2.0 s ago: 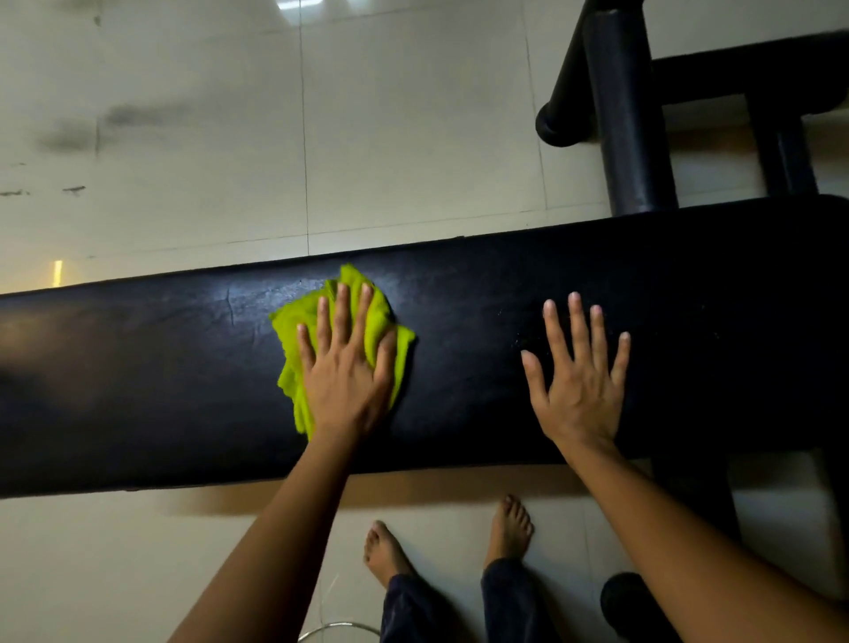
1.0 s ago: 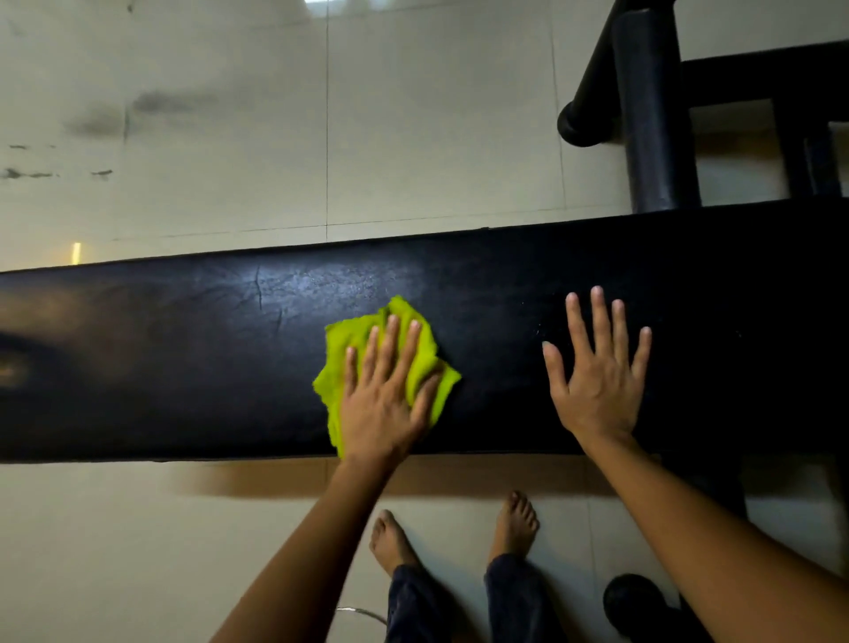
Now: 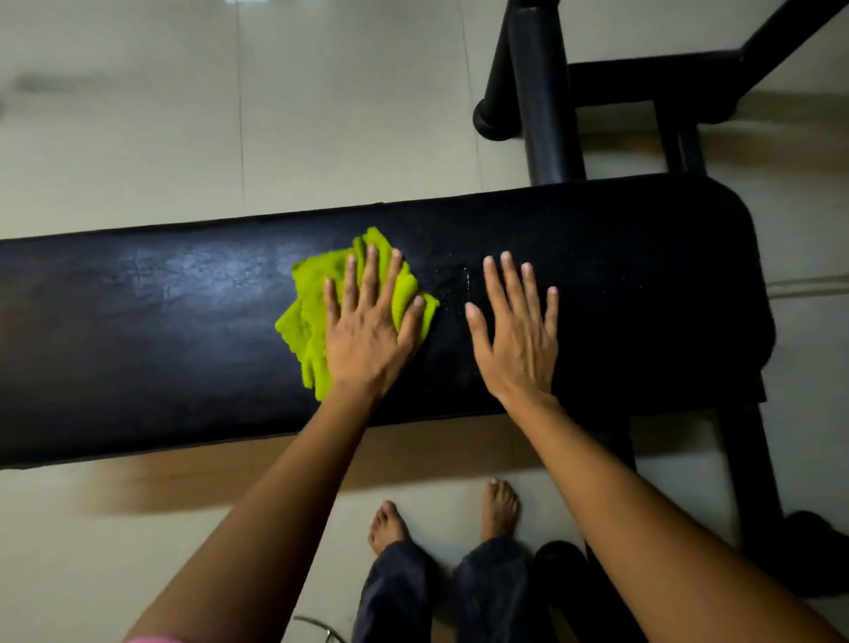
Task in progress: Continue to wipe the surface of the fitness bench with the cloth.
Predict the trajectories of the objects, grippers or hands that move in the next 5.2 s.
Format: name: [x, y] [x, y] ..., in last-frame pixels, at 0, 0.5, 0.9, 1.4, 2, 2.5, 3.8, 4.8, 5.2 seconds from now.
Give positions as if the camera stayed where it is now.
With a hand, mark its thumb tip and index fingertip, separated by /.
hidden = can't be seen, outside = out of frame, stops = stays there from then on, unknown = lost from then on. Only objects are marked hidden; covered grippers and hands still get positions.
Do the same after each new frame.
lime green cloth: [354, 308] [381, 262] [372, 319] [439, 323] [442, 336] [466, 285] [539, 286] [617, 281] [604, 299]
left hand: [420, 302]/[394, 256] [438, 231]/[397, 194] [417, 305]/[383, 261] [498, 336]/[479, 285] [498, 348]/[482, 299] [528, 281]/[496, 227] [424, 264]/[396, 225] [485, 255]/[460, 215] [480, 259]/[457, 220]
right hand: [469, 304]/[490, 262] [565, 292]/[595, 242] [568, 293]/[600, 243] [567, 293]/[598, 243] [568, 293]/[596, 244] [570, 293]/[596, 246] [500, 285]/[519, 238] [577, 274]/[602, 229] [557, 306]/[580, 257]

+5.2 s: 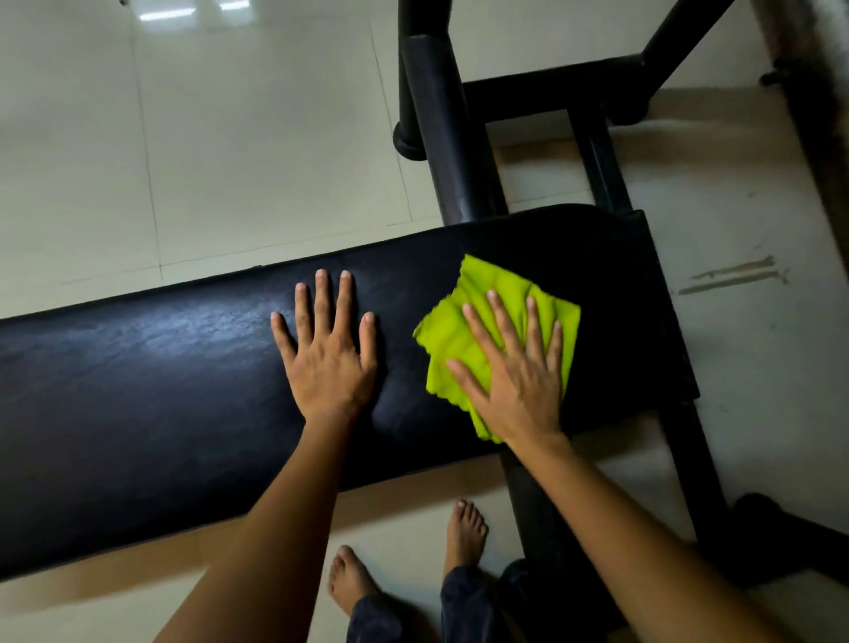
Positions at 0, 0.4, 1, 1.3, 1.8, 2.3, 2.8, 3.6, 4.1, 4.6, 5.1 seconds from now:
lime green cloth: [497, 345] [493, 305] [567, 272] [600, 302] [522, 371] [497, 397] [538, 366] [578, 264] [481, 377] [430, 396] [370, 438]
left hand: [366, 316]/[342, 275] [367, 316]/[342, 274] [369, 314]/[344, 272] [371, 311]/[345, 270] [368, 314]/[345, 274] [361, 315]/[341, 276] [363, 317]/[341, 276] [371, 315]/[343, 274] [331, 341]/[308, 297] [302, 358]/[291, 312] [267, 433]/[265, 398]
right hand: [451, 357]/[472, 302] [439, 313]/[458, 259] [529, 255]/[562, 212] [565, 286]/[607, 248] [472, 372]/[509, 331] [454, 408]/[478, 361] [513, 361]/[530, 320] [541, 233]/[576, 199] [437, 387]/[449, 331] [390, 404]/[401, 349] [338, 421]/[349, 399]

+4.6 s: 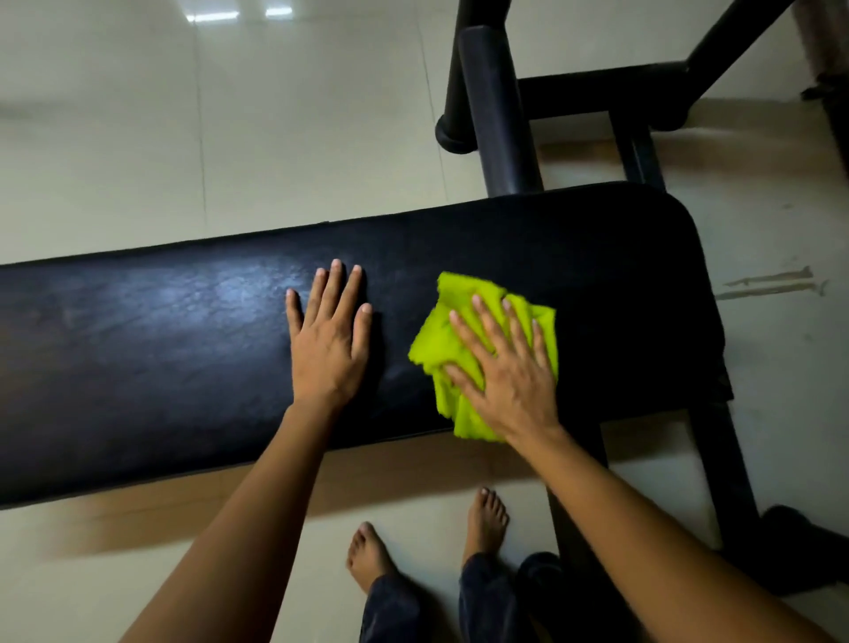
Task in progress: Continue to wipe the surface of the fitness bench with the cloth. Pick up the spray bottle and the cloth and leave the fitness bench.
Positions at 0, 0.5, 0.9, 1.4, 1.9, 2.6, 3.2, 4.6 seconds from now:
lime green cloth: [484, 354] [427, 387] outside outside outside outside hidden outside
left hand: [367, 306]/[354, 267] [331, 374]/[328, 343] outside outside outside outside unknown
right hand: [446, 359]/[457, 309] [401, 366]/[407, 350] outside outside outside outside unknown

